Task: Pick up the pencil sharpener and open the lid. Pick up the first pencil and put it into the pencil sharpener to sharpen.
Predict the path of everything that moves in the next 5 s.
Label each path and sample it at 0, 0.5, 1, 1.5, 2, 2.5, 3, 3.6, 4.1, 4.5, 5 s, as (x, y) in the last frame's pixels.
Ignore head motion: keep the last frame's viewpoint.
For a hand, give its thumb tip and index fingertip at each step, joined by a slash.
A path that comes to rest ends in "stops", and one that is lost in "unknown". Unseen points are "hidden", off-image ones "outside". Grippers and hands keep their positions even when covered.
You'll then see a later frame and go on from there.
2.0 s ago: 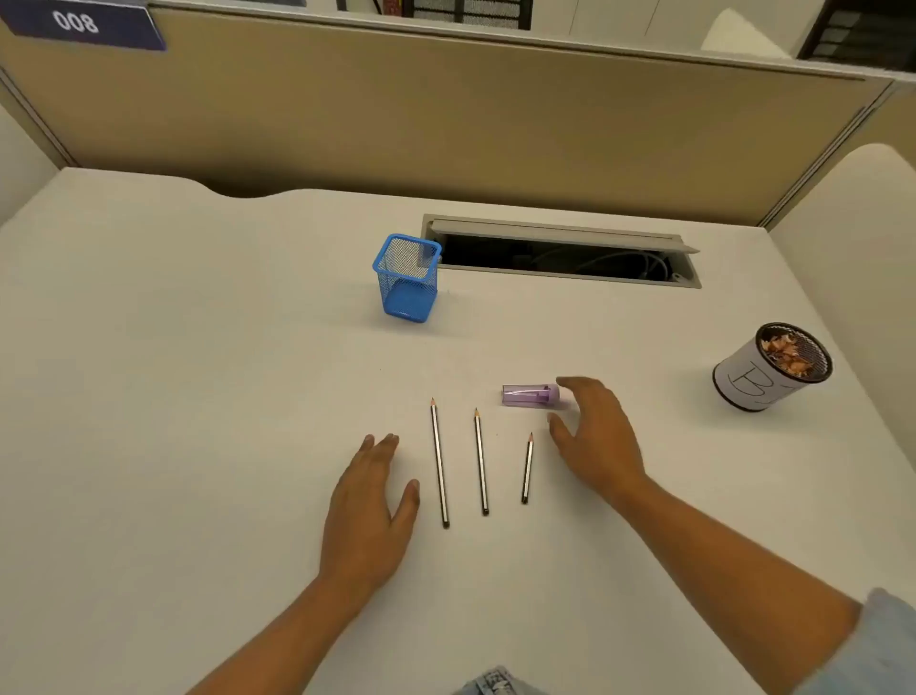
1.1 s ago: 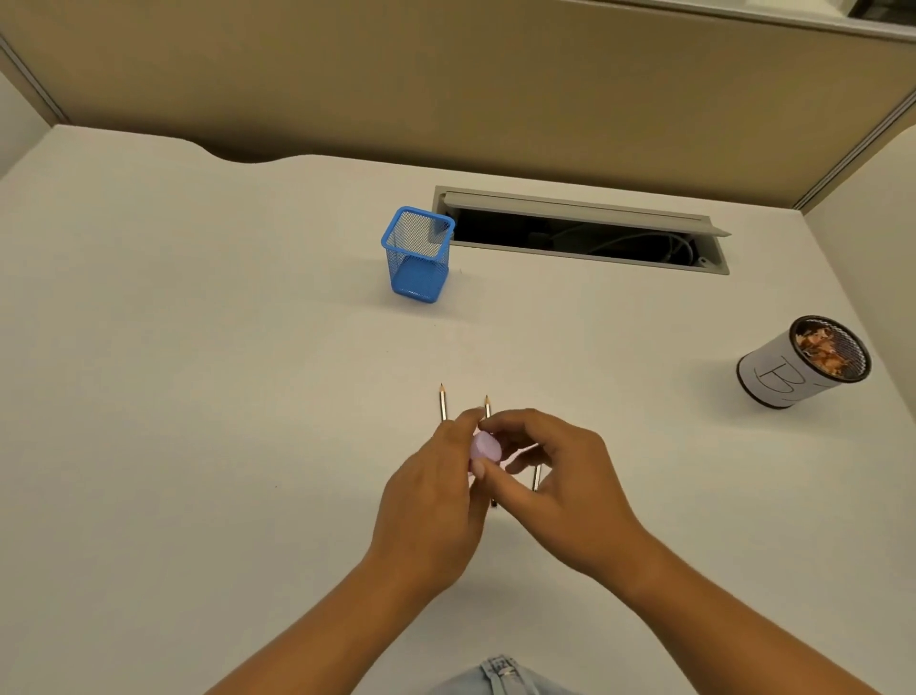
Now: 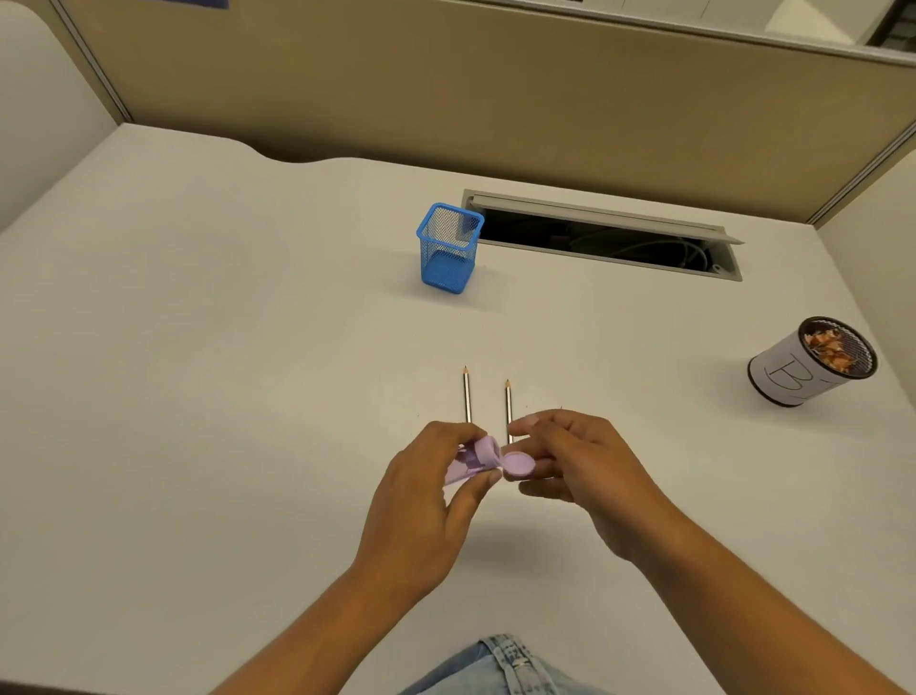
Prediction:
purple pencil sharpener: (472, 461) (414, 473) (380, 469) (413, 458) (451, 501) (466, 525) (479, 532) (478, 524) (480, 518) (481, 536) (477, 516)
long striped pencil: (468, 408) (475, 426) (500, 385) (539, 443) (567, 463) (574, 496) (576, 503) (599, 481) (598, 472) (608, 502) (600, 463)
left hand: (497, 471)/(493, 446) (438, 477)/(432, 458) (413, 468)/(404, 443) (444, 458)/(449, 429) (498, 511)/(502, 471) (506, 537)/(509, 499) (523, 550)/(511, 522) (525, 550)/(513, 507) (537, 542)/(519, 499) (525, 553)/(506, 525) (539, 539)/(522, 499)
right hand: (528, 426)/(508, 433) (474, 420)/(487, 411) (504, 410)/(484, 406) (561, 455)/(530, 448) (589, 462)/(593, 448) (597, 515)/(602, 513) (582, 507)/(644, 504) (622, 497)/(664, 495) (615, 484)/(665, 469) (606, 532)/(634, 505) (628, 480)/(669, 473)

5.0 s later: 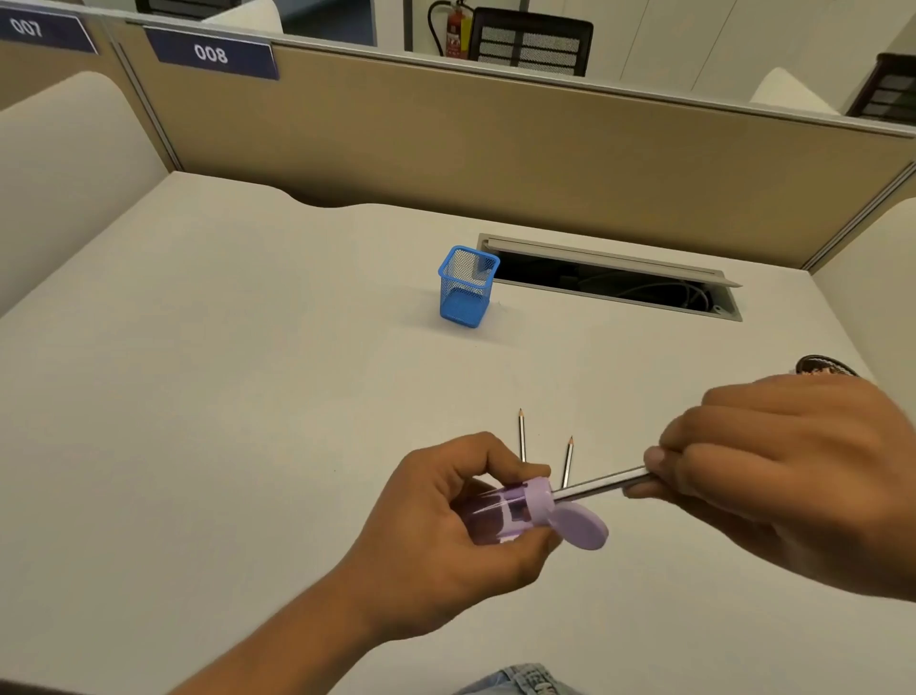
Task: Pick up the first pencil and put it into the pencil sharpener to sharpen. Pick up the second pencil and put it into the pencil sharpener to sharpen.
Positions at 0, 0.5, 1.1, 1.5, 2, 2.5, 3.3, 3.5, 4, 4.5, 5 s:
purple pencil sharpener: (507, 512) (491, 507) (505, 518) (499, 512) (491, 534) (489, 531) (461, 463) (462, 454) (461, 484) (470, 507) (465, 510)
long striped pencil: (611, 481) (597, 482) (616, 503) (594, 486) (582, 495) (562, 474) (562, 382) (542, 401) (499, 426) (497, 414) (496, 423)
left hand: (560, 535)/(545, 500) (541, 529)/(527, 511) (542, 540)/(532, 510) (538, 534)/(529, 502) (533, 554)/(531, 514) (514, 527)/(519, 513) (499, 460)/(494, 439) (488, 447)/(487, 439) (485, 476)/(486, 465) (495, 505)/(497, 489) (491, 507)/(484, 492)
right hand: (637, 485)/(671, 478) (627, 486)/(643, 468) (624, 533)/(650, 500) (601, 514)/(648, 507) (595, 517)/(601, 514) (575, 511)/(612, 518) (575, 434)/(570, 466) (544, 438)/(544, 455) (491, 430)/(505, 433) (485, 414)/(510, 419) (526, 444)/(542, 438)

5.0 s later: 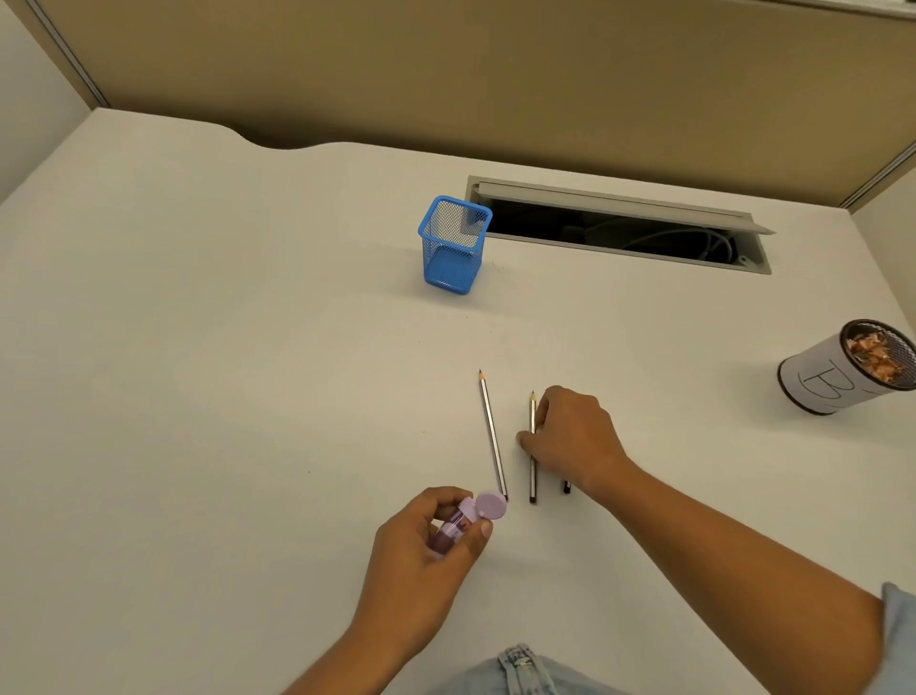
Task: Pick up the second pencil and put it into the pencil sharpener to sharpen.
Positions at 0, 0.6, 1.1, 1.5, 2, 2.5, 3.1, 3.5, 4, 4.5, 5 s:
purple pencil sharpener: (455, 526) (451, 533) (476, 601) (485, 655) (500, 646) (521, 642) (511, 612) (504, 615) (512, 636) (509, 635) (497, 640)
medium striped pencil: (532, 447) (691, 581) hidden hidden outside outside outside outside outside outside (667, 694)
left hand: (486, 521)/(478, 503) (505, 537)/(489, 495) (548, 619)/(537, 536) (579, 683)/(569, 638) (589, 693)/(548, 665) (559, 660)/(562, 626) (583, 640)/(555, 630) (585, 664)/(544, 632) (562, 663)/(541, 636) (569, 647)/(552, 626) (580, 664)/(557, 644)
right hand: (525, 432)/(543, 423) (637, 452)/(601, 457) (702, 573)/(630, 534) (677, 585)/(671, 534) (675, 619)/(686, 590) (625, 613)/(647, 682) (649, 609)/(727, 647) (659, 603)/(697, 575) outside/(703, 679) (645, 632)/(695, 633) (629, 642)/(700, 645)

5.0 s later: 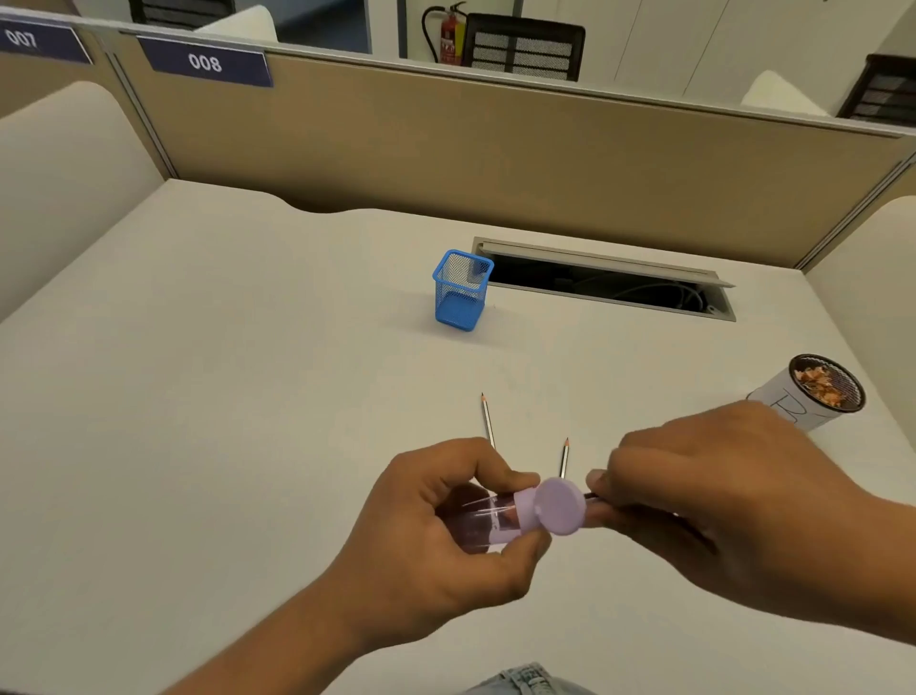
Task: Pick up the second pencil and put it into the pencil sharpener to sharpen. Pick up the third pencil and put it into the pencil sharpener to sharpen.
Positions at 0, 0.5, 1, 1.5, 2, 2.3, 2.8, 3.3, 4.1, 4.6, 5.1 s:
purple pencil sharpener: (494, 517) (489, 517) (458, 453) (469, 468) (470, 475) (469, 480) (488, 509) (484, 515) (480, 511) (491, 521) (502, 550)
medium striped pencil: (593, 497) (551, 499) (558, 409) (539, 428) (532, 443) stops
short striped pencil: (564, 460) (564, 460) (564, 460) (564, 460) (564, 460) (564, 460) (570, 457) (593, 450) (628, 510) (571, 515) (569, 523)
left hand: (552, 535)/(534, 513) (526, 516)/(526, 489) (497, 448)/(495, 420) (500, 460)/(499, 443) (506, 465)/(499, 447) (505, 471)/(499, 455) (512, 518)/(505, 492) (513, 513)/(519, 480) (539, 534)/(527, 485) (551, 546)/(545, 505) (556, 558)/(544, 519)
right hand: (583, 513)/(631, 518) (548, 485)/(589, 540) (574, 410)/(580, 458) (542, 442)/(537, 440) (526, 444)/(530, 443) (535, 423)/(545, 435) (566, 459)/(579, 458) (590, 457)/(578, 455) (603, 513)/(579, 494) (576, 494)/(568, 479) (557, 524)/(562, 554)

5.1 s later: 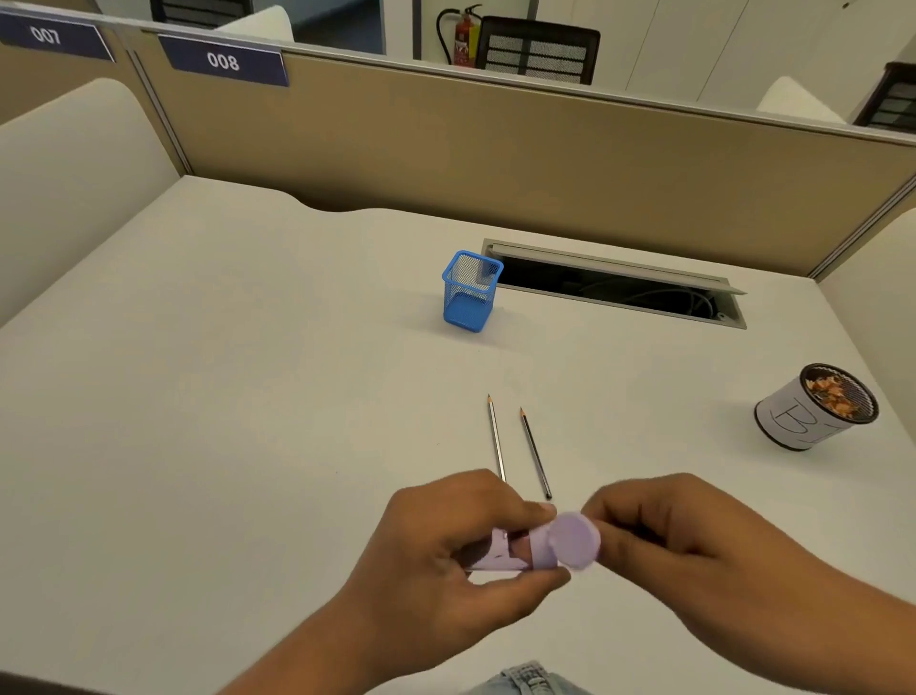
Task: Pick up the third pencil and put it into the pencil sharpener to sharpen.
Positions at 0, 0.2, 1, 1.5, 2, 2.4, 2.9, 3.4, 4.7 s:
purple pencil sharpener: (508, 550) (510, 538) (512, 537) (505, 525) (520, 540) (525, 530) (478, 453) (468, 441) (520, 448)
short striped pencil: (578, 523) (577, 527) (576, 525) (596, 507) (585, 475) (577, 454) (570, 432) (574, 430) hidden
left hand: (562, 560)/(551, 521) (571, 560)/(554, 534) (570, 557)/(549, 539) (564, 543)/(546, 517) (560, 538)/(549, 503) (565, 527)/(558, 492) (516, 452)/(504, 430) (504, 436)/(493, 417) (560, 447)/(547, 426)
right hand: (564, 525)/(568, 556) (584, 533)/(584, 521) (584, 520)/(600, 514) (575, 539)/(571, 524) (558, 527)/(604, 577) (556, 516)/(616, 567) (566, 436)/(586, 492) (570, 436)/(565, 432) (556, 390)/(534, 417)

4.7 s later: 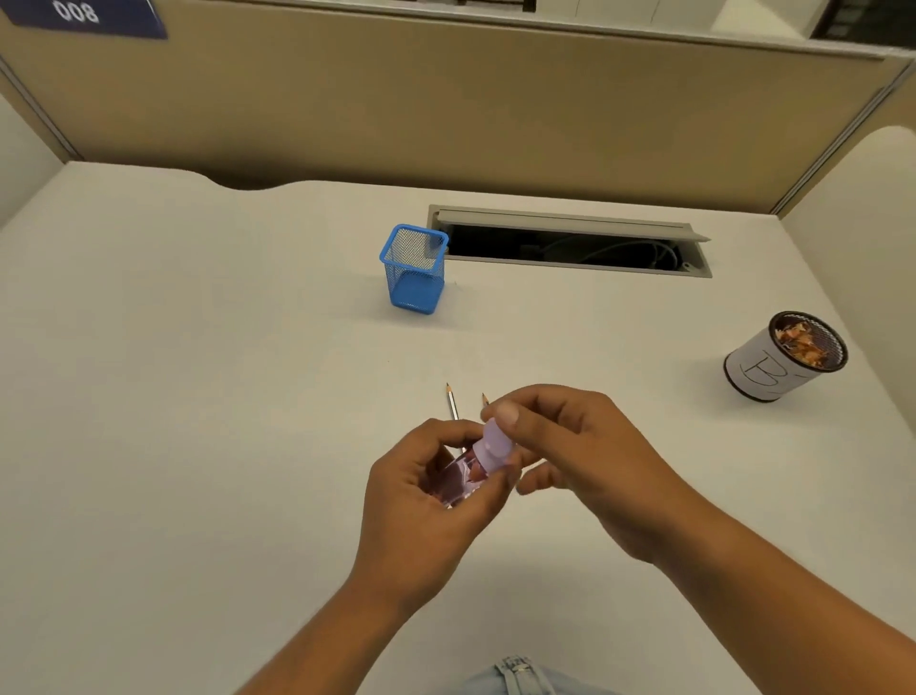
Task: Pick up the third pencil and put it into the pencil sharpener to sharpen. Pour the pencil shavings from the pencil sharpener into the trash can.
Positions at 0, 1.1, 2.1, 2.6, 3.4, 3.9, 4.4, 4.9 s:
purple pencil sharpener: (467, 471) (584, 533) (833, 370) (821, 346) (807, 316) (798, 309) (812, 312) (805, 315)
left hand: (513, 464)/(497, 438) (656, 558)/(598, 490) (828, 366)/(830, 355) (803, 321)/(808, 325) (809, 333)/(797, 304) (805, 318)/(815, 301) (812, 323)/(825, 308) (809, 326)/(821, 308)
right hand: (500, 402)/(481, 430) (614, 505)/(622, 499) (867, 321)/(847, 361) (851, 289)/(852, 316) (826, 295)/(826, 312) (837, 320)/(826, 315) (850, 329)/(831, 314) (835, 332)/(817, 318)

